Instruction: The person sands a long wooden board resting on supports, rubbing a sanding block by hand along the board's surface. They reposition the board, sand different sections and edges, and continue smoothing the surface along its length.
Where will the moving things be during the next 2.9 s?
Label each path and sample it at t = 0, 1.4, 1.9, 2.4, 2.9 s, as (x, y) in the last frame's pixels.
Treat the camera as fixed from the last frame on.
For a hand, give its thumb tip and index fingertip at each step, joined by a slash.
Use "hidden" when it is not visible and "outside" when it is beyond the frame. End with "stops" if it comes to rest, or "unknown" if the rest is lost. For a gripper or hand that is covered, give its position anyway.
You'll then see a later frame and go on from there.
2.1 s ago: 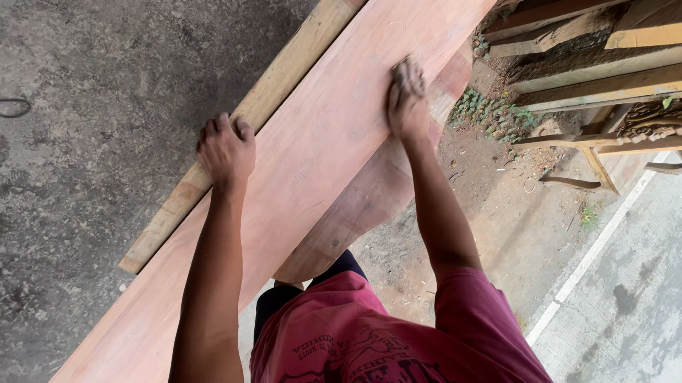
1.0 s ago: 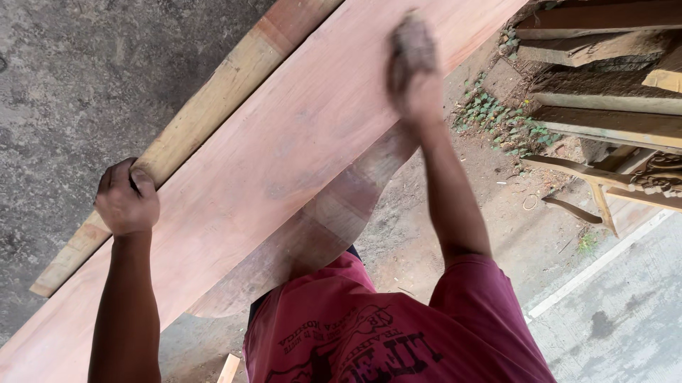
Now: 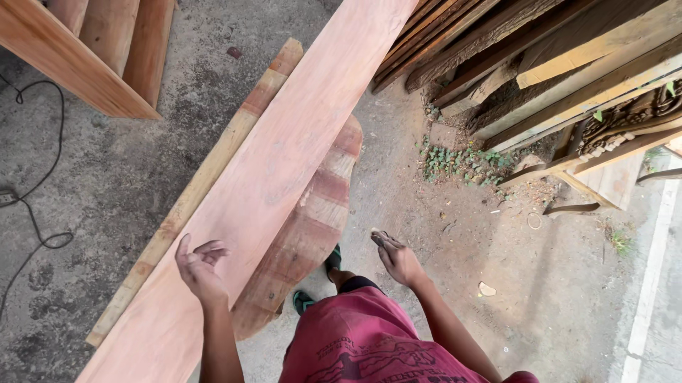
worn gray sandpaper pad: (383, 239) (452, 157) (425, 62) (375, 13) (351, 8)
left hand: (193, 251)/(184, 234) (439, 155)/(433, 153) (393, 100)/(388, 103) (358, 111)/(366, 111) (343, 90)/(346, 93)
right hand: (377, 247)/(372, 232) (462, 158)/(449, 157) (434, 56)/(424, 64) (378, 2)/(370, 12) (351, 3)/(344, 9)

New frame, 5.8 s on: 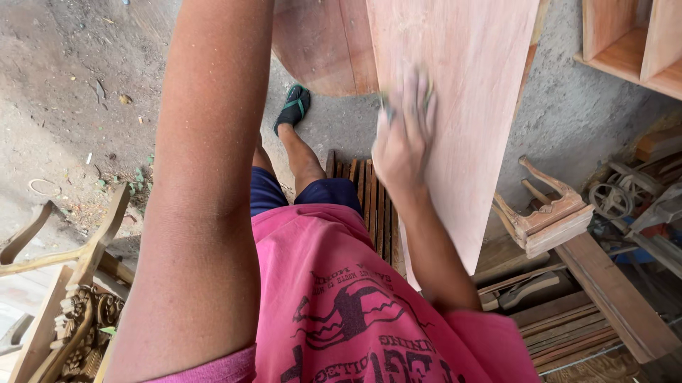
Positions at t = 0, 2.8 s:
worn gray sandpaper pad: (407, 98) (426, 84)
right hand: (384, 105)/(391, 85) (403, 108)/(407, 85)

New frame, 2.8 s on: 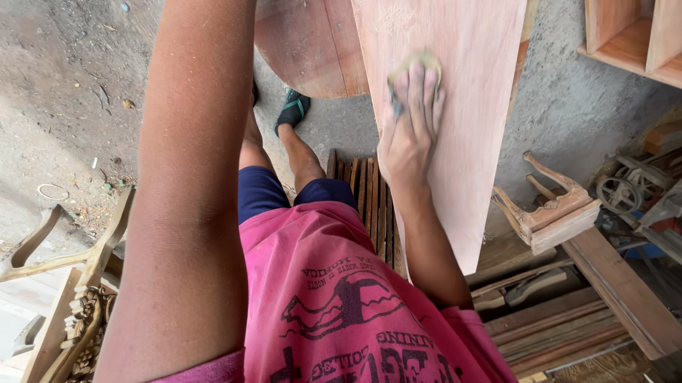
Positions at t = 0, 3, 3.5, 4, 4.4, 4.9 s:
worn gray sandpaper pad: (413, 80) (358, 140) (423, 251) outside outside outside
right hand: (391, 105)/(395, 81) (347, 186)/(358, 168) (407, 247)/(421, 234) (362, 8)/outside (389, 6)/outside outside

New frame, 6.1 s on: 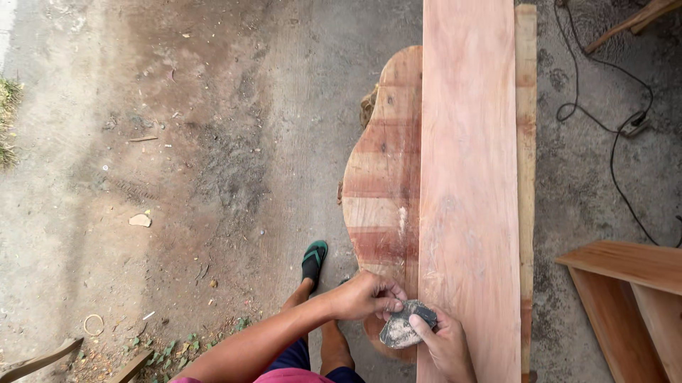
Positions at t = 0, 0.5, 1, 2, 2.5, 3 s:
worn gray sandpaper pad: (407, 324) (395, 317) (390, 315) (439, 271) (437, 296) (436, 264)
left hand: (400, 306)/(404, 303) (381, 305)/(380, 300) (373, 304)/(375, 297) unknown
right hand: (413, 318)/(408, 308) (392, 313)/(393, 309) (390, 323)/(383, 304) (434, 290)/(422, 270) (393, 293)/(424, 271) (387, 279)/(425, 252)

